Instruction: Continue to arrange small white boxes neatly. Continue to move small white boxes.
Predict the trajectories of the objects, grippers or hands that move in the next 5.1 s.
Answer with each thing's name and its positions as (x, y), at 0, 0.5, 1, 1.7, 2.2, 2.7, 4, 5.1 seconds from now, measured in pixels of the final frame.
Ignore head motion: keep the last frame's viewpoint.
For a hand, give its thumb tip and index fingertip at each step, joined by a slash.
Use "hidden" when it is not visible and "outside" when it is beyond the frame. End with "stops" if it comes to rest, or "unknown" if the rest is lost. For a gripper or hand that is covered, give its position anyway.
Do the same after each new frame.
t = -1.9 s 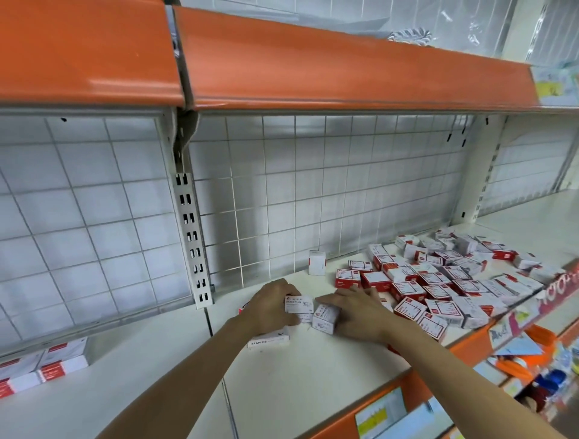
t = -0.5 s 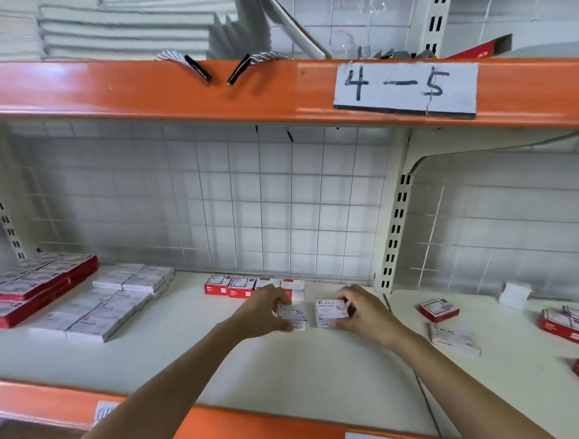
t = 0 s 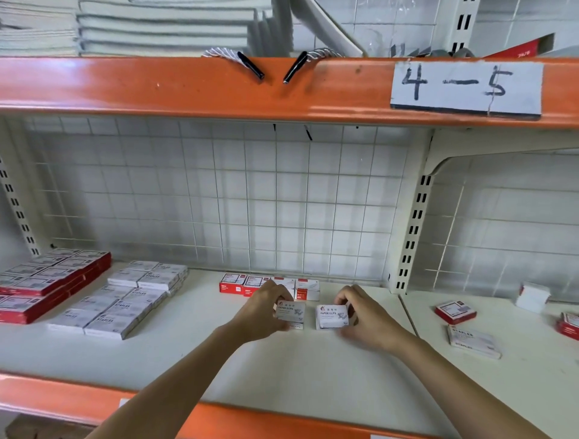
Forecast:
small white box: (290, 313) (318, 302) (349, 295) (340, 291) (333, 290) stops
small white box: (332, 316) (358, 307) (385, 302) (364, 293) (357, 293) stops
small red and white box: (570, 326) (570, 326) (570, 326) (570, 326) (570, 326) (570, 326) (570, 326) outside
left hand: (291, 323)/(290, 300) (320, 313)/(318, 290) (348, 299)/(347, 278) (341, 294)/(337, 279) (325, 293)/(326, 280) (327, 293)/(329, 278) (455, 318)/(451, 306) (578, 340)/(575, 320)
right hand: (337, 325)/(338, 309) (364, 315)/(361, 298) (390, 309)/(386, 289) (369, 298)/(366, 280) (360, 297)/(358, 281) (362, 299)/(360, 283) (497, 347)/(483, 331) outside

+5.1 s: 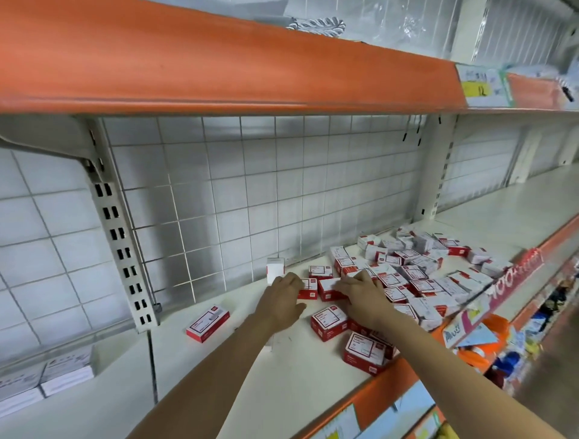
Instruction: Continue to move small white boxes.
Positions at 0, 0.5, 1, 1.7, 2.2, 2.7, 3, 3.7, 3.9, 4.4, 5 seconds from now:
small red and white box: (308, 288) (273, 309) (200, 340) (114, 393) outside outside outside outside outside outside outside
small red and white box: (330, 288) (318, 295) (245, 329) (185, 364) (29, 430) outside outside outside outside stops
left hand: (304, 299)/(302, 280) (273, 314)/(270, 284) (201, 353)/(202, 326) (119, 401)/(123, 367) outside outside outside outside outside (27, 428)/(35, 406) (264, 350)/(259, 341)
right hand: (336, 298)/(327, 282) (319, 295)/(298, 277) (244, 349)/(233, 325) (178, 379)/(174, 352) outside/(4, 411) outside outside outside outside (83, 419)/(76, 397) (299, 348)/(292, 325)

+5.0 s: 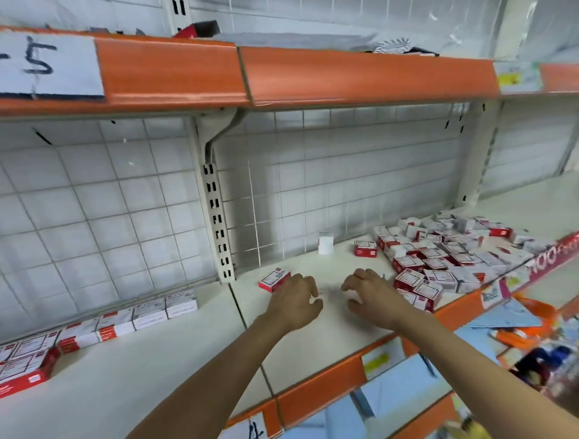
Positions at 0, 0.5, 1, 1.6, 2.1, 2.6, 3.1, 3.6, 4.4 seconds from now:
small red and white box: (368, 281) (368, 280) (332, 291) (323, 296) (318, 296) (316, 295) (275, 295) (174, 338) outside
small red and white box: (412, 300) (397, 299) (367, 309) (358, 308) (351, 299) (353, 295) (313, 287) (216, 319) (46, 402)
left hand: (322, 296)/(317, 291) (380, 284)/(356, 270) (338, 297)/(329, 280) (323, 303)/(320, 282) (318, 302)/(316, 283) (321, 303)/(315, 282) (282, 301)/(277, 279) (177, 345)/(167, 325) outside
right hand: (350, 296)/(343, 281) (389, 305)/(390, 283) (378, 293)/(355, 284) (358, 295)/(347, 280) (350, 309)/(336, 281) (347, 300)/(342, 280) (308, 294)/(301, 277) (206, 331)/(201, 306) (46, 410)/(48, 376)

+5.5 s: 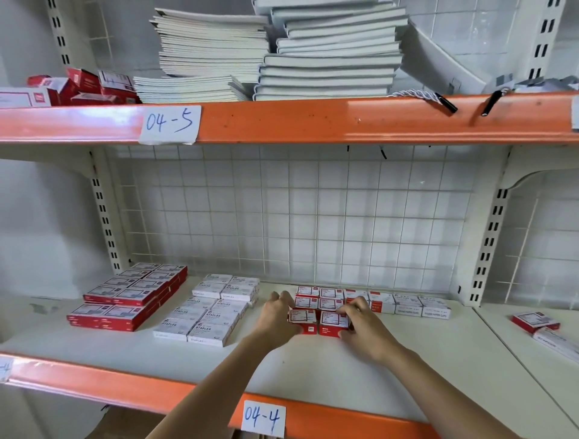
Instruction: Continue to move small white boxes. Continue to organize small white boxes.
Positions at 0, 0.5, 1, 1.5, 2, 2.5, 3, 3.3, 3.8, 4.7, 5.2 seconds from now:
left hand: (302, 326)/(293, 301) (300, 319)/(299, 302) (360, 317)/(355, 307) (480, 335)/(469, 328) outside outside outside outside outside outside outside
right hand: (336, 326)/(333, 306) (344, 321)/(338, 305) (398, 328)/(381, 316) (524, 349)/(502, 333) outside outside outside outside outside outside outside

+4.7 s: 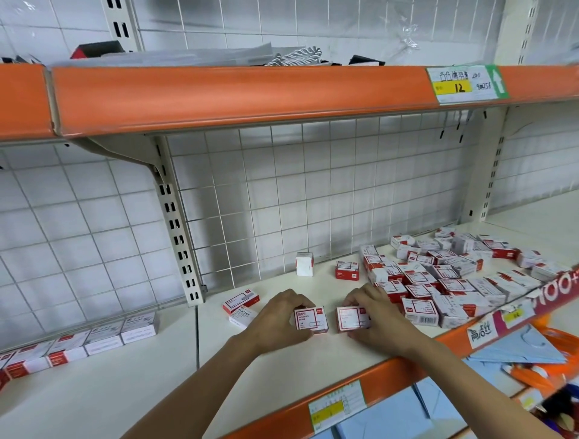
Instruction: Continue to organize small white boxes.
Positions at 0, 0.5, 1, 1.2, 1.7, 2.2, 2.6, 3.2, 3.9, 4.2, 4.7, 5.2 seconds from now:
small red and white box: (310, 320) (265, 314) (109, 378) (3, 431) outside outside outside outside hidden hidden hidden hidden
small red and white box: (352, 318) (301, 312) (156, 355) (70, 394) outside outside outside outside stops
small red and white box: (421, 311) (421, 311) (421, 311) (421, 311) (421, 311) (421, 311) (421, 311) (421, 311) (421, 311) (420, 310) (419, 309) (385, 311)
small white box: (450, 310) (450, 310) (450, 310) (450, 310) (450, 310) (450, 310) (450, 310) (450, 310) (450, 310) (450, 310) (442, 311) (435, 312)
left hand: (315, 329)/(315, 305) (265, 324)/(267, 299) (109, 392)/(111, 360) outside/(10, 409) outside outside outside (1, 393)/(18, 372) (259, 333)/(260, 326) (333, 318)/(332, 309) (421, 315)/(415, 290) (391, 321)/(395, 295)
right hand: (343, 325)/(340, 302) (294, 320)/(291, 300) (141, 371)/(146, 339) (53, 415)/(67, 374) outside outside outside (58, 400)/(60, 381) (309, 333)/(305, 314) (386, 310)/(382, 289) (434, 318)/(427, 291) (447, 315)/(425, 285)

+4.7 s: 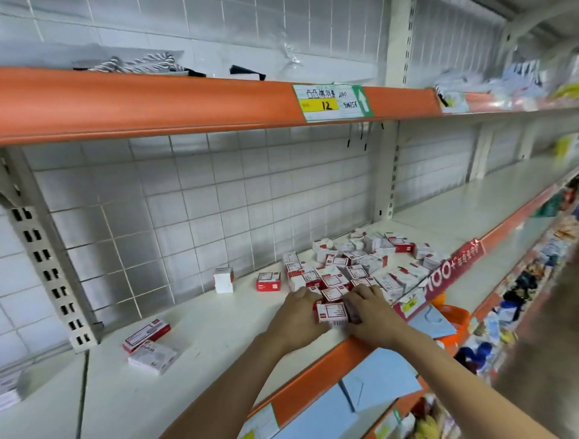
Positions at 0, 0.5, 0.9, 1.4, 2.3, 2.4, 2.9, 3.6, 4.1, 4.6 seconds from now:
small red and white box: (331, 313) (302, 320) (285, 326) (267, 329) (246, 335) (246, 334) (236, 343) (210, 351) (157, 363) outside
small red and white box: (308, 299) (308, 299) (308, 299) (305, 298) (290, 330) (288, 331) (281, 335) (257, 355) (222, 343) (78, 407)
small white box: (352, 313) (345, 315) (320, 327) hidden hidden hidden (332, 310) stops
left hand: (333, 320)/(328, 295) (307, 330)/(310, 303) (291, 334)/(292, 309) (270, 335)/(266, 312) (249, 338)/(241, 312) (238, 332)/(243, 306) (243, 344)/(240, 318) (219, 354)/(208, 326) (168, 367)/(155, 336) outside
right hand: (346, 320)/(340, 294) (356, 315)/(337, 288) (314, 328)/(313, 301) (305, 306)/(305, 282) (272, 330)/(284, 305) (273, 332)/(278, 308) (293, 341)/(273, 307) (271, 345)/(241, 323) (213, 357)/(212, 335) (62, 435)/(71, 394)

